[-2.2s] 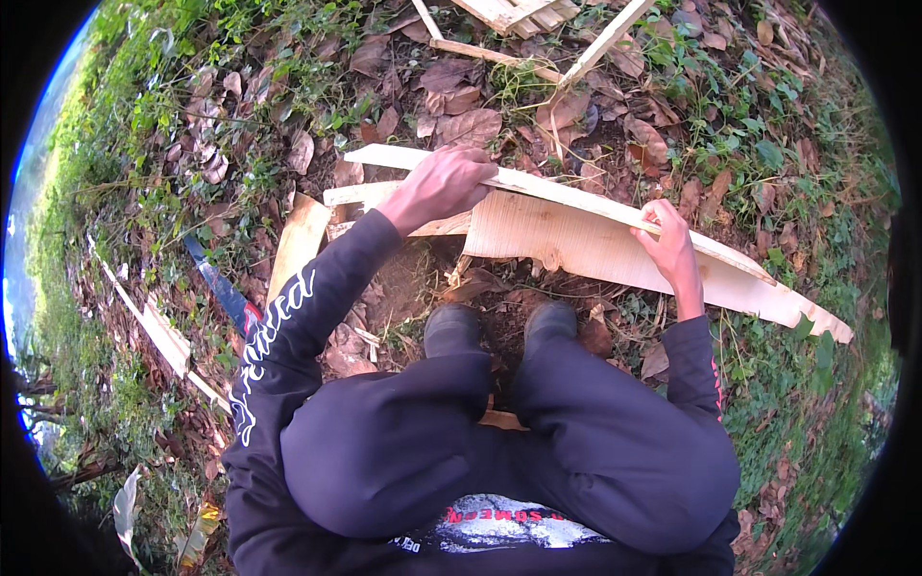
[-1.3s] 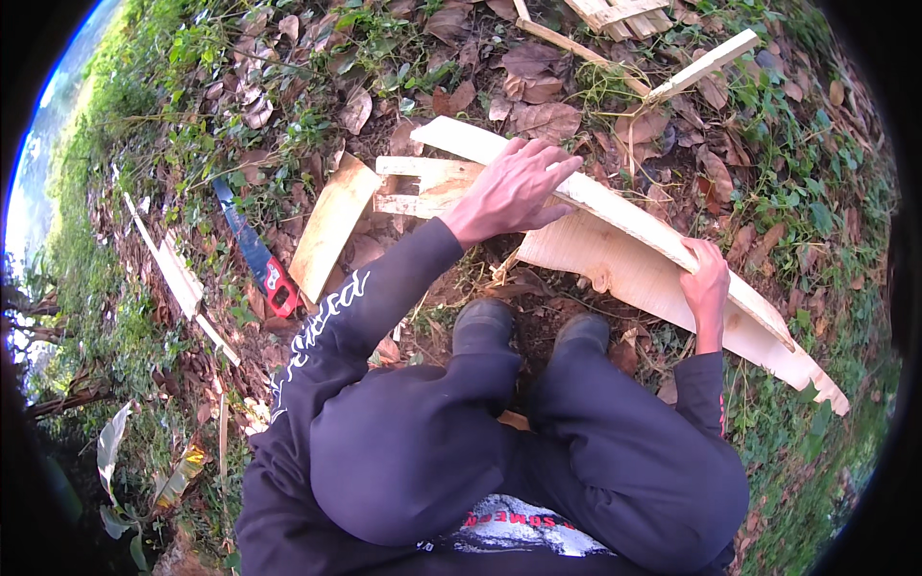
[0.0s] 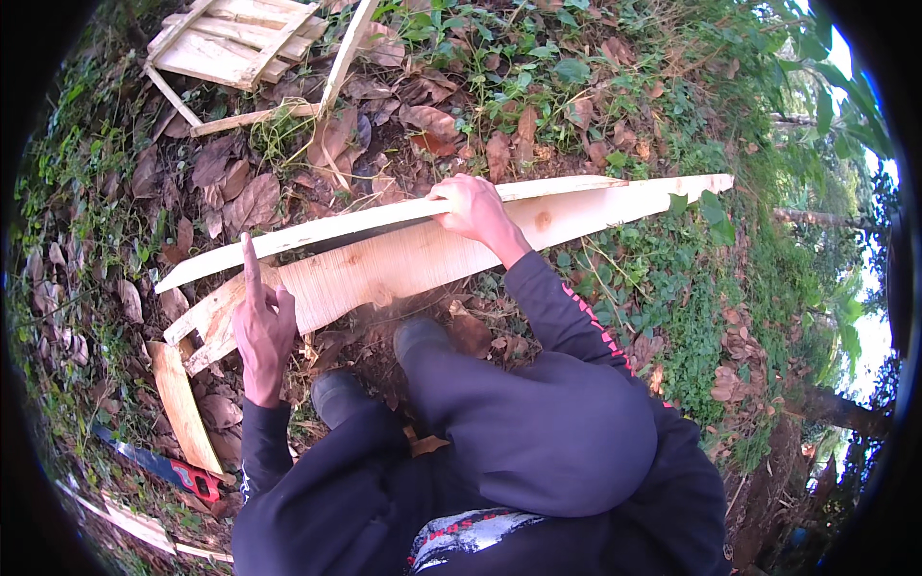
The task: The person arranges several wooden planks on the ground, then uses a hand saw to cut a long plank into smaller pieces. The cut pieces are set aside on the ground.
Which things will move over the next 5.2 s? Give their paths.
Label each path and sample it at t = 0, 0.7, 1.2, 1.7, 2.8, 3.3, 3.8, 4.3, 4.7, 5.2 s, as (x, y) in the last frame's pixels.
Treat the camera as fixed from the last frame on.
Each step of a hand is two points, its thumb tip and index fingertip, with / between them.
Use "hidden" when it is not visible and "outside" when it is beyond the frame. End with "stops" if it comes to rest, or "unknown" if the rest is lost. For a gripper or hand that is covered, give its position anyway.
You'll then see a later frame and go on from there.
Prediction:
long wide wooden plank: (396, 213) (379, 208) (391, 211) (512, 157) (218, 304) (276, 409) (271, 411) (260, 357) (282, 327) (292, 317)
long thin tapered plank: (468, 248) (468, 248) (468, 248) (468, 248) (468, 248) (404, 288) (471, 131) (459, 130) stops
short brown wooden plank: (183, 408) (183, 408) (183, 408) (183, 408) (183, 408) (183, 408) (183, 408) (183, 408) (183, 408) (141, 492)
left hand: (279, 292)/(240, 237) (274, 284)/(240, 228) (278, 295)/(246, 236) (240, 360)/(207, 295) (208, 470)/(200, 410) (234, 476)/(240, 450) (234, 481)/(235, 452) (244, 449)/(255, 426) (196, 478)/(207, 471) (153, 556)/(152, 554)
right hand: (438, 213)/(434, 203) (506, 219)/(530, 182) (538, 191)/(522, 214) (665, 151)/(656, 128) (176, 394)/(233, 358) (370, 307)/(375, 279) (460, 122)/(467, 108) (300, 369)/(305, 341) (308, 345)/(310, 314) (304, 333)/(293, 304)

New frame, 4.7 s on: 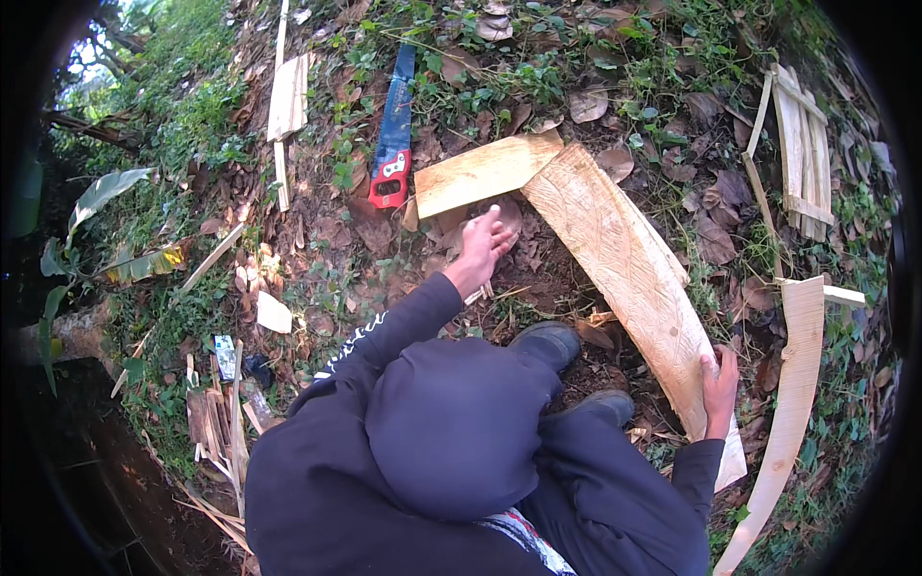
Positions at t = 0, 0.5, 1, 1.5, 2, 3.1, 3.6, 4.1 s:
long wide wooden plank: (641, 288) (649, 298) (655, 317) (695, 366) stops
short brown wooden plank: (486, 171) (433, 103) (595, 218) (601, 213) (610, 218) (618, 233) stops
left hand: (496, 206)/(494, 216) (379, 124)/(375, 121) (565, 228)/(534, 202) (562, 163)/(544, 135) (573, 169)/(557, 141) (568, 182)/(513, 121) (577, 192)/(563, 155) (576, 191)/(564, 155)
right hand: (706, 356)/(717, 348) (708, 348)/(720, 333) (647, 329)/(688, 283) (622, 298)/(670, 248) (629, 302)/(678, 257) unknown

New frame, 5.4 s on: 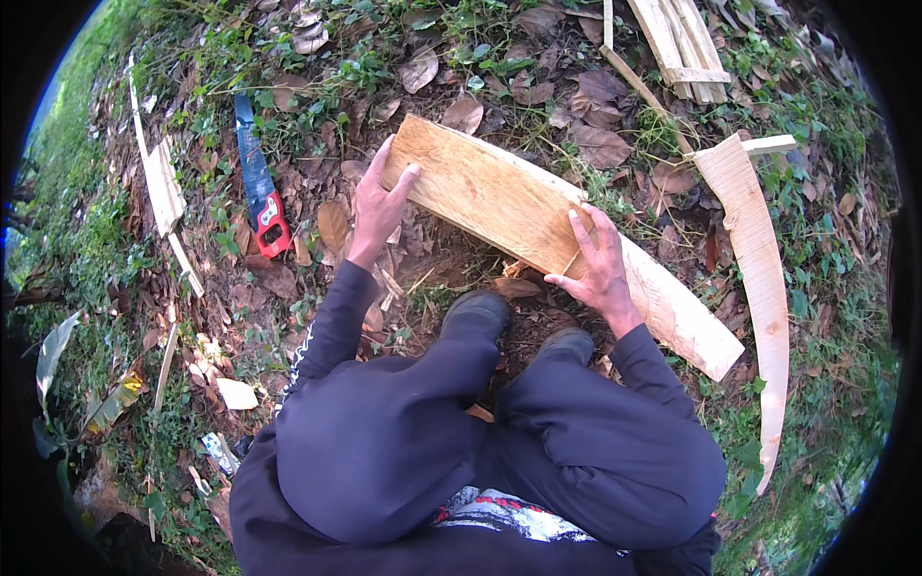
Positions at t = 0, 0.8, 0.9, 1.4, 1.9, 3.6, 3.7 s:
long wide wooden plank: (641, 285) (641, 285) (583, 267) (581, 266) (580, 267) (516, 211) (516, 210)
short brown wooden plank: (490, 194) (492, 196) (493, 196) (493, 197) (491, 200) (399, 146) (397, 146)
left hand: (416, 169)/(394, 137) (419, 170)/(398, 139) (418, 170)/(398, 139) (418, 170)/(398, 139) (416, 172)/(397, 142) (320, 121)/(319, 109) (320, 121)/(320, 111)
right hand: (552, 280)/(574, 212) (566, 261)/(584, 211) (583, 244)/(597, 208) (585, 239)/(596, 208) (582, 242)/(591, 214) (619, 241)/(631, 245) (618, 235)/(631, 241)

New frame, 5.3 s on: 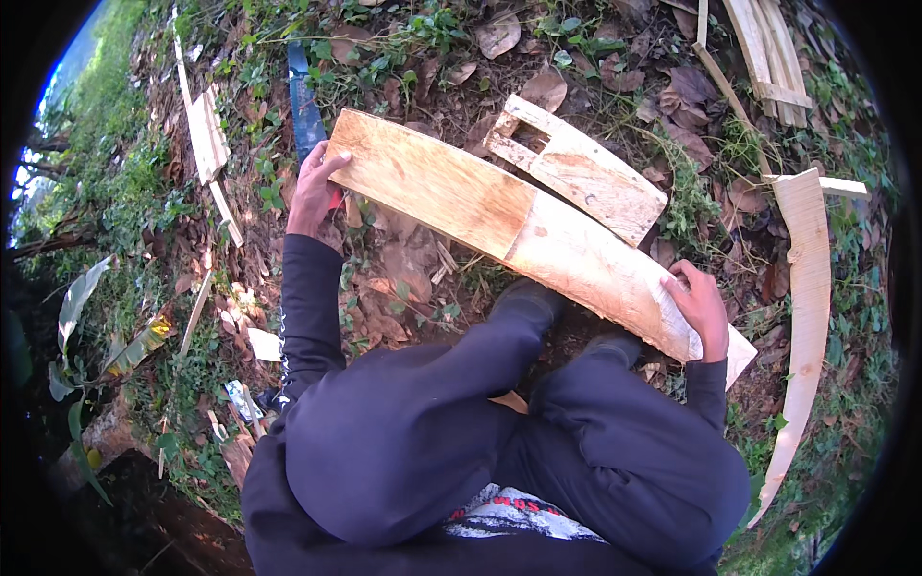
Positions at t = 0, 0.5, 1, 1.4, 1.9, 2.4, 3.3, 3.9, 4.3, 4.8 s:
long wide wooden plank: (555, 245) (543, 260) (562, 257) (588, 266) (609, 182) (589, 163) (495, 218) (454, 279) (525, 249) (541, 232)
short brown wooden plank: (429, 183) (416, 199) (432, 190) (459, 166) (474, 66) (465, 56) (362, 97) (334, 178) (382, 163) (412, 129)
notched wooden block: (583, 170) (582, 167) (608, 160) (624, 152) (624, 152) (624, 152) (617, 174) (611, 190) stops
left hand: (346, 155)/(345, 140) (319, 178)/(318, 161) (325, 160)/(324, 142) (347, 118)/(344, 98) (372, 11)/(376, 4) (373, 8)/(380, 4) (276, 70)/(274, 64) (253, 157)/(255, 147) (291, 141)/(293, 128) (312, 101)/(311, 93)
right hand: (670, 277)/(682, 276) (616, 236)/(635, 170) (675, 224)/(679, 199) (677, 306)/(698, 316) (699, 264)/(713, 255) (653, 136)/(656, 112) (572, 162)/(563, 128) (552, 215)/(529, 174) (638, 269)/(653, 244) (693, 325)/(702, 328)

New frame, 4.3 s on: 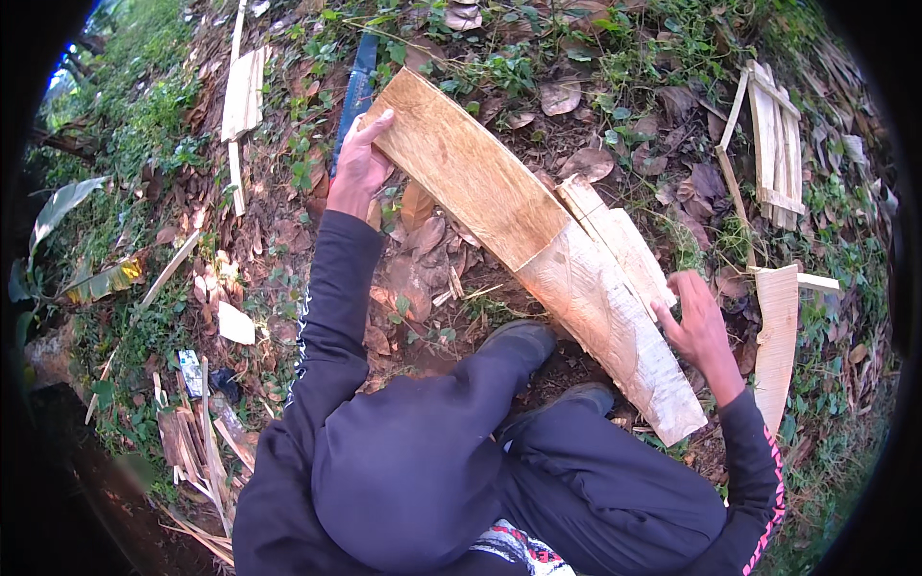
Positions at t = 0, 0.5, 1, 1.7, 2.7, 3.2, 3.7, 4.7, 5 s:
long wide wooden plank: (569, 276) (575, 259) (589, 245) (565, 256) (608, 249) (605, 254) (603, 241) (607, 234) (607, 234)
short brown wooden plank: (464, 167) (496, 147) (504, 145) (467, 166) (535, 152) (529, 152) (529, 140) stops
notched wooden block: (622, 248) (622, 248) (642, 248) (636, 210) (658, 229) stops
left hand: (390, 113)/(389, 104) (423, 86)/(418, 79) (433, 87)/(434, 81) (368, 106)/(374, 96) (474, 95)/(476, 88) (469, 99)/(467, 100) (469, 87)/(466, 89) (384, 186)/(375, 176) (390, 180)/(364, 163)
right hand: (662, 306)/(675, 289) (685, 367)/(689, 372) (692, 323)/(696, 297) (671, 275)/(690, 229) (690, 337)/(717, 308) (686, 340)/(699, 302) (654, 328)/(690, 285) (643, 329)/(670, 275) (645, 332)/(671, 279)

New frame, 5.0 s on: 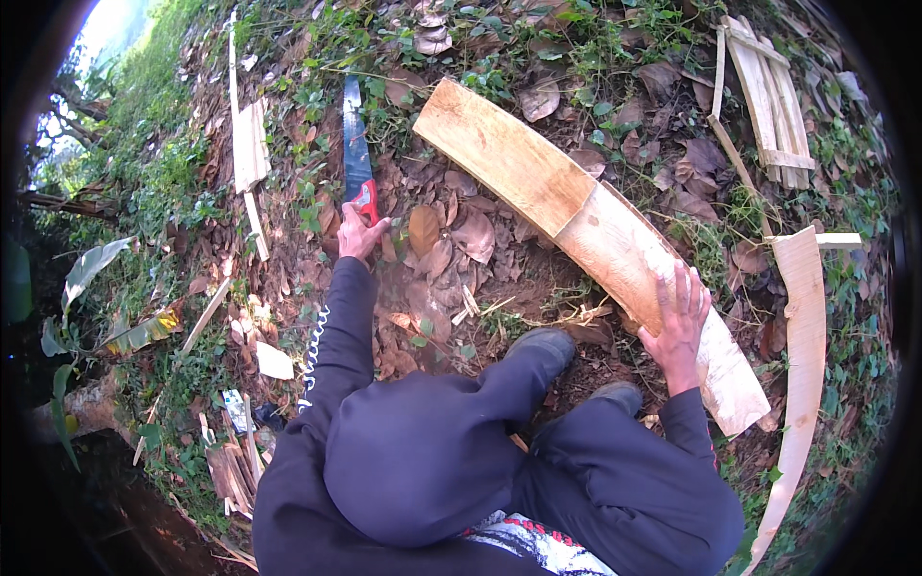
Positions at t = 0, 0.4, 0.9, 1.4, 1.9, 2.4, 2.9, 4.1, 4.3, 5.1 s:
hand saw with red handle: (357, 158) (328, 178) (533, 184) (610, 198) (604, 197) (596, 202) (595, 206) (626, 202) (625, 204) (616, 171)
left hand: (384, 220)/(358, 208) (323, 225)/(319, 214) (474, 275)/(479, 254) (557, 270)/(556, 250) (552, 266)/(551, 248) (549, 268)/(546, 246) (545, 272)/(542, 254) (569, 266)/(563, 246) (567, 268)/(560, 250) (568, 230)/(560, 216)

